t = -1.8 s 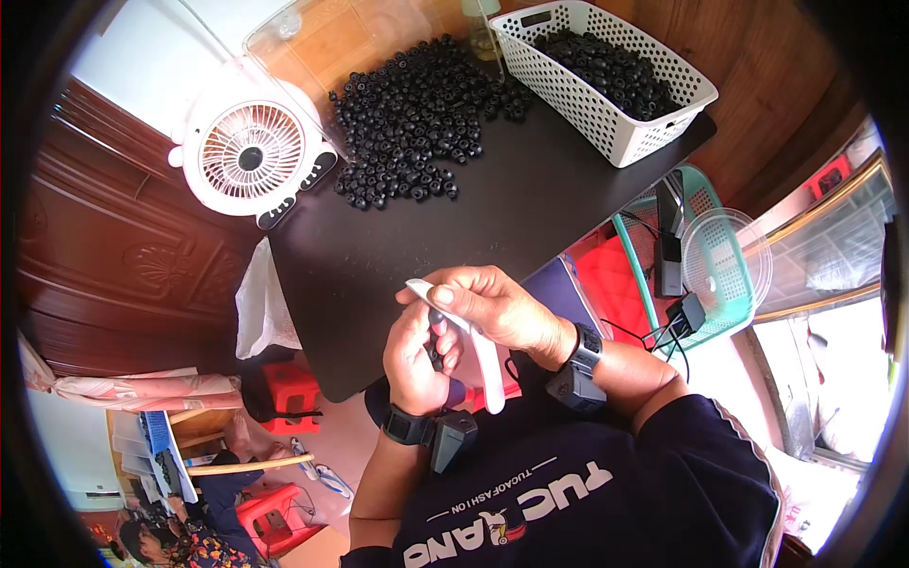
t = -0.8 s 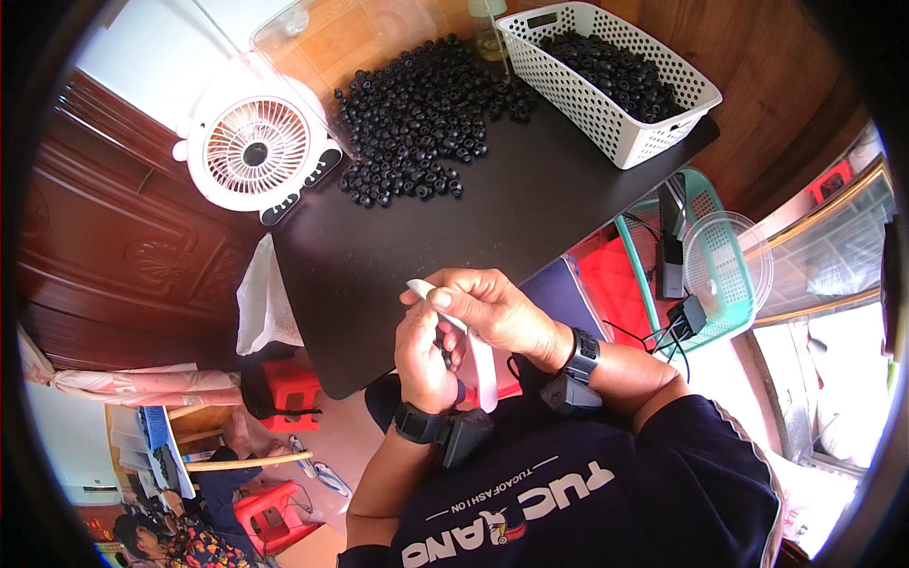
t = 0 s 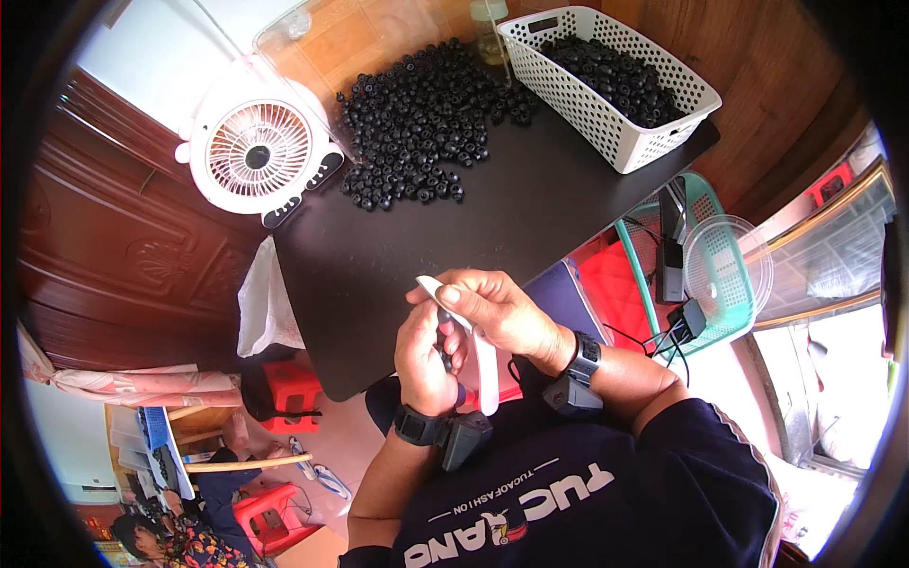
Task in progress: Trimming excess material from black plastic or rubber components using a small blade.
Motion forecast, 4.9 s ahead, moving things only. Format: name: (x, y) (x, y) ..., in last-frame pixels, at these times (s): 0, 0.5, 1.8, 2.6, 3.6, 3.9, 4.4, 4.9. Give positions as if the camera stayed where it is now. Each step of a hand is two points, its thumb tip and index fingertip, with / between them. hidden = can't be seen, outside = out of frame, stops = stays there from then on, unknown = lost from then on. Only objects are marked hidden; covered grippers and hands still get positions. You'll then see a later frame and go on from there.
small knife with pale pink handle: (474, 332) (475, 332) (455, 362) (469, 337) (473, 333) (477, 331) (475, 333) (550, 226)
handful of small black plastic parts: (445, 348) (444, 348) (412, 338) (429, 343) (441, 343) (445, 337) (446, 341) (434, 166)
left hand: (423, 301)/(442, 328) (421, 301)/(444, 327) (385, 297)/(402, 306) (407, 302)/(428, 326) (421, 300)/(440, 326) (427, 301)/(441, 326) (424, 299)/(441, 323) (430, 123)/(444, 149)
right hand: (448, 289)/(422, 304) (449, 289)/(426, 306) (427, 349)/(445, 343) (443, 290)/(415, 301) (445, 291)/(420, 305) (446, 289)/(419, 298) (445, 288)/(421, 299) (535, 178)/(523, 195)

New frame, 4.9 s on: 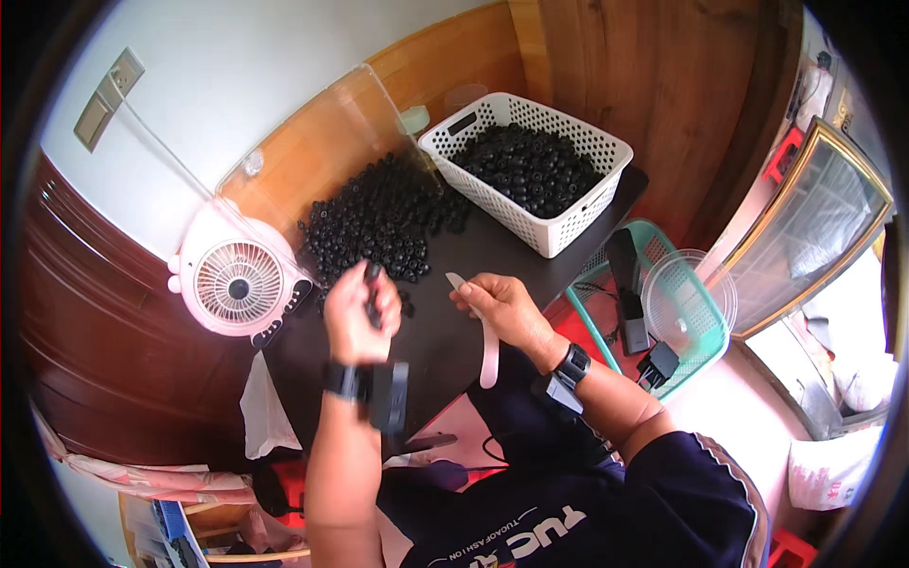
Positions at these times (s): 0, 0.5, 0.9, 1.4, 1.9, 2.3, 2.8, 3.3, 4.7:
small knife with pale pink handle: (486, 325) (493, 328) (493, 305) (506, 300) (509, 318) (492, 325) (496, 318) (497, 321) (490, 325)
left hand: (362, 261)/(378, 282) (482, 138)/(479, 137) (344, 350)/(378, 352) (446, 465)/(458, 469) (515, 515)/(524, 515) (480, 533)/(489, 535) (425, 475)/(443, 477) (302, 303)/(306, 303) (356, 349)/(348, 333)
right hand: (463, 287)/(458, 302) (470, 282)/(463, 298) (468, 265)/(464, 280) (441, 274)/(441, 289) (492, 282)/(492, 300) (474, 290)/(475, 309) (467, 284)/(467, 304) (464, 291)/(465, 309) (462, 294)/(465, 311)

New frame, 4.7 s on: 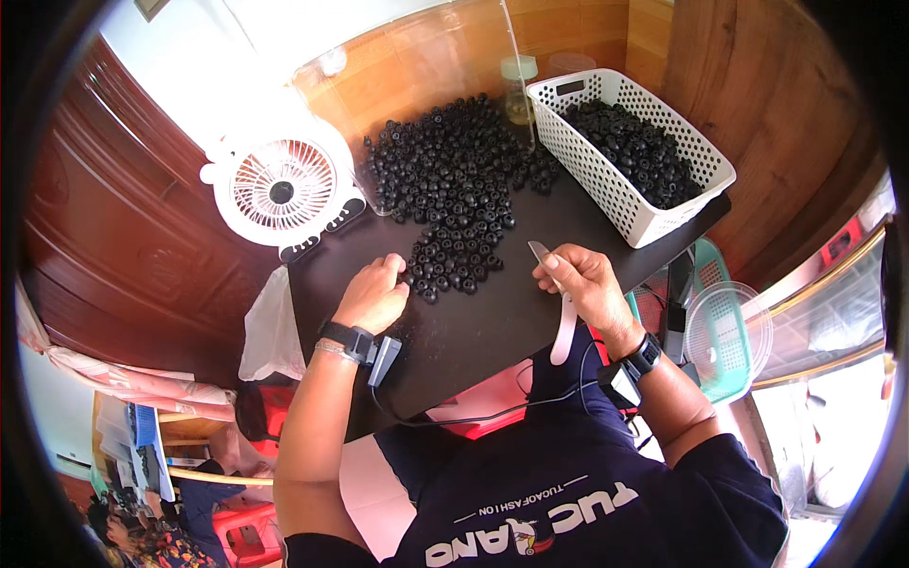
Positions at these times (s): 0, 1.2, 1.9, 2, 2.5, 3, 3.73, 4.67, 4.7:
small knife with pale pink handle: (567, 298) (492, 347) (508, 353) (509, 357) (503, 356) (503, 359) (507, 370) stops
handful of small black plastic parts: (405, 277) (454, 324) (458, 332) (462, 334) (459, 331) (458, 333) (459, 347) (470, 355) (470, 355)
left hand: (403, 286)/(398, 266) (439, 317)/(449, 308) (450, 328)/(466, 330) (454, 333)/(467, 338) (456, 332)/(469, 331) (454, 332)/(469, 327) (438, 338)/(461, 355) (449, 341)/(475, 360) (449, 341)/(476, 361)
right hand: (549, 258)/(542, 276) (476, 300)/(459, 318) (485, 311)/(475, 331) (484, 318)/(476, 338) (481, 318)/(472, 340) (480, 322)/(464, 336) (483, 331)/(464, 344) stops

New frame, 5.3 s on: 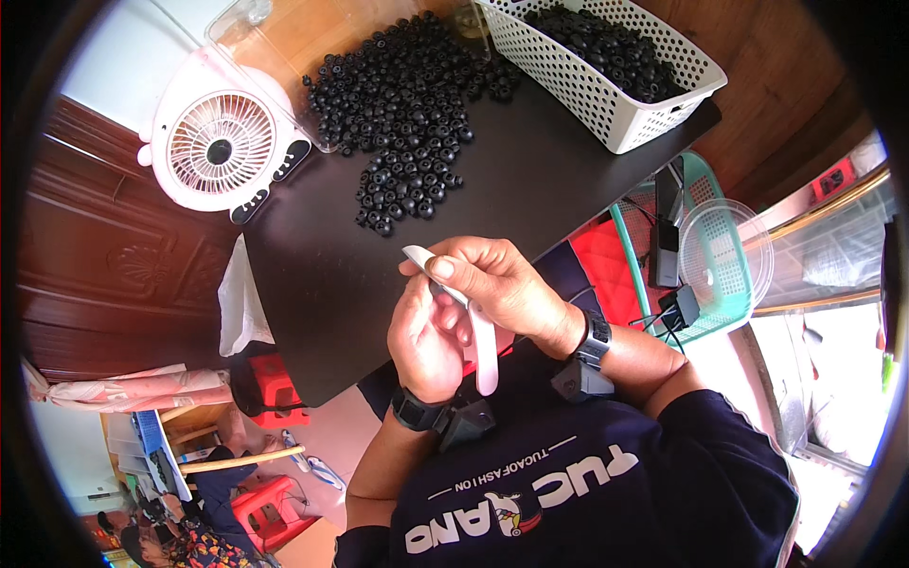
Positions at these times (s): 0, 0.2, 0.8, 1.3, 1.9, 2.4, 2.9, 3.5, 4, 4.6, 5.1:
small knife with pale pink handle: (474, 308) (474, 309) (474, 309) (475, 306) (460, 331) (527, 235) (470, 70) (413, 93) (425, 124) (438, 102) (553, 179)
handful of small black plastic parts: (436, 290) (436, 289) (434, 288) (439, 287) (401, 280) (340, 244) hidden hidden hidden hidden hidden
pile of small black plastic parts: (399, 109) (399, 109) (399, 109) (399, 109) (399, 109) (399, 109) (399, 109) (395, 125) (400, 153) (388, 164) (388, 164)
left hand: (411, 276)/(440, 297) (409, 275)/(438, 297) (407, 279)/(436, 299) (414, 276)/(443, 295) (385, 269)/(409, 270) (319, 198)/(341, 199) (334, 79)/(342, 83) (365, 98)/(361, 99) (368, 142)/(370, 138) (322, 191)/(323, 179) (341, 279)/(330, 264)
right hand: (438, 264)/(425, 286) (438, 264)/(428, 288) (440, 266)/(434, 291) (443, 261)/(431, 285) (438, 316)/(433, 317) (506, 183)/(493, 203) (441, 32)/(442, 53) (378, 66)/(399, 75) (379, 106)/(406, 114) (390, 69)/(404, 88) (530, 121)/(513, 144)

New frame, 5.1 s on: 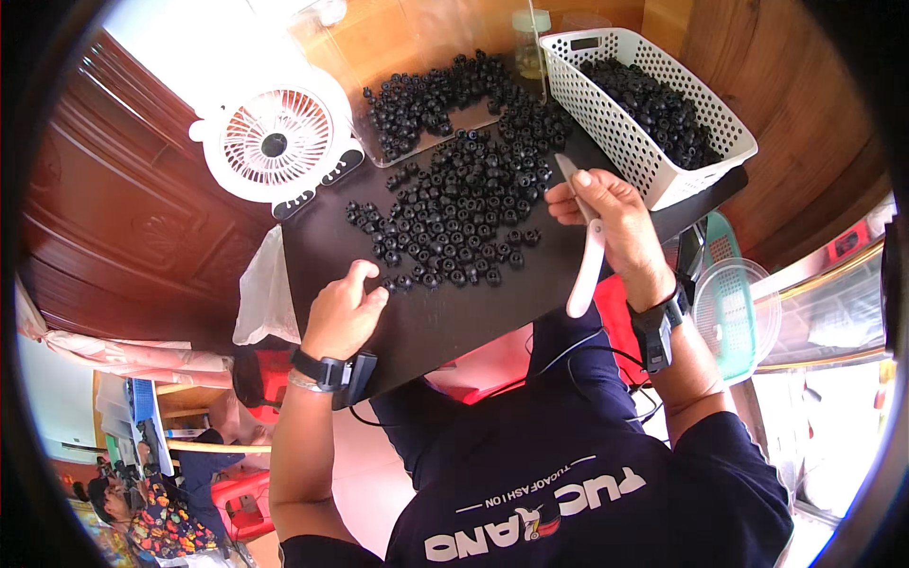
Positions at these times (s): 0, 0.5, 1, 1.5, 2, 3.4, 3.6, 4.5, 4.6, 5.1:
small knife with pale pink handle: (594, 229) (567, 256) (485, 304) (481, 321) (493, 324) (476, 353) (469, 360) (498, 345) stops
handful of small black plastic parts: hidden hidden (415, 298) (438, 305) (441, 320) (439, 322) (437, 327) (454, 325) (454, 326) (462, 323)
left hand: (379, 292)/(369, 276) (370, 267)/(372, 272) (392, 274)/(425, 288) (422, 282)/(451, 285) (436, 294)/(453, 280) (414, 302)/(450, 300) (414, 306)/(436, 304) (431, 304)/(451, 331) (435, 306)/(453, 332) (440, 311)/(462, 335)
right hand: (581, 173)/(562, 192) (553, 208)/(538, 229) (458, 249)/(445, 271) (457, 267)/(449, 292) (472, 272)/(470, 299) (461, 349)/(461, 343) (456, 367)/(456, 347) (473, 302)/(449, 314) (472, 304)/(450, 317) (476, 301)/(469, 324)

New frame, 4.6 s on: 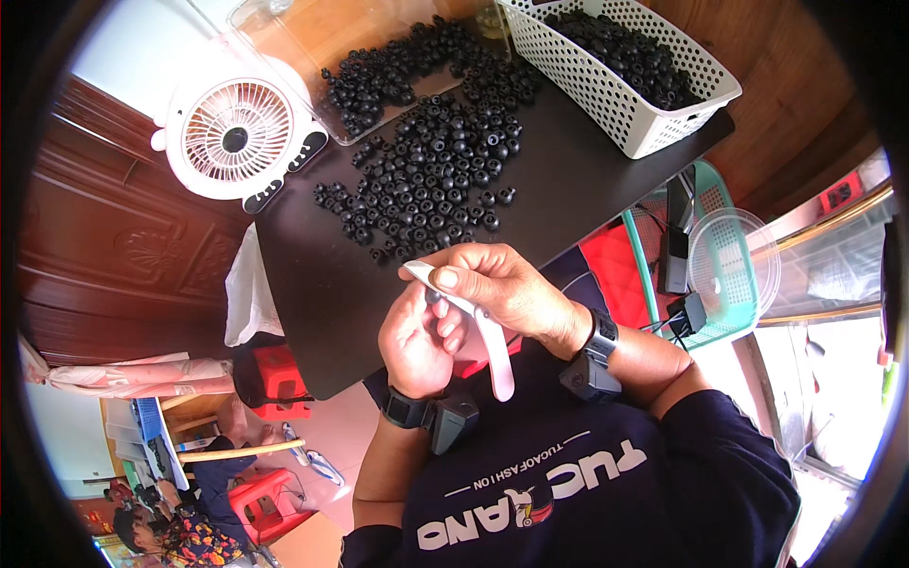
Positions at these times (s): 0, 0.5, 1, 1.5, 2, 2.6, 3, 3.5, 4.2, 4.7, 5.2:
small knife with pale pink handle: (479, 315) (482, 315) (481, 317) (486, 311) (479, 317) (520, 269) (524, 274) (522, 277) (471, 305) (475, 313) (481, 316)
handful of small black plastic parts: (432, 298) (439, 295) (440, 297) (440, 294) (442, 301) (342, 309) (357, 282) (372, 256) (414, 281) (415, 293) (417, 293)
left hand: (409, 280)/(431, 306) (414, 284)/(441, 307) (419, 284)/(441, 310) (419, 281)/(442, 306) (422, 280)/(445, 306) (324, 268)/(341, 261) (371, 264)/(366, 245) (375, 262)/(363, 248) (412, 279)/(420, 271) (401, 274)/(421, 276) (408, 284)/(429, 278)
right hand: (445, 273)/(425, 290) (449, 269)/(445, 295) (448, 273)/(441, 297) (457, 263)/(448, 293) (447, 274)/(442, 299) (502, 213)/(482, 228) (500, 218)/(485, 237) (497, 224)/(478, 241) (440, 254)/(428, 278) (442, 262)/(431, 290) (442, 278)/(430, 296)

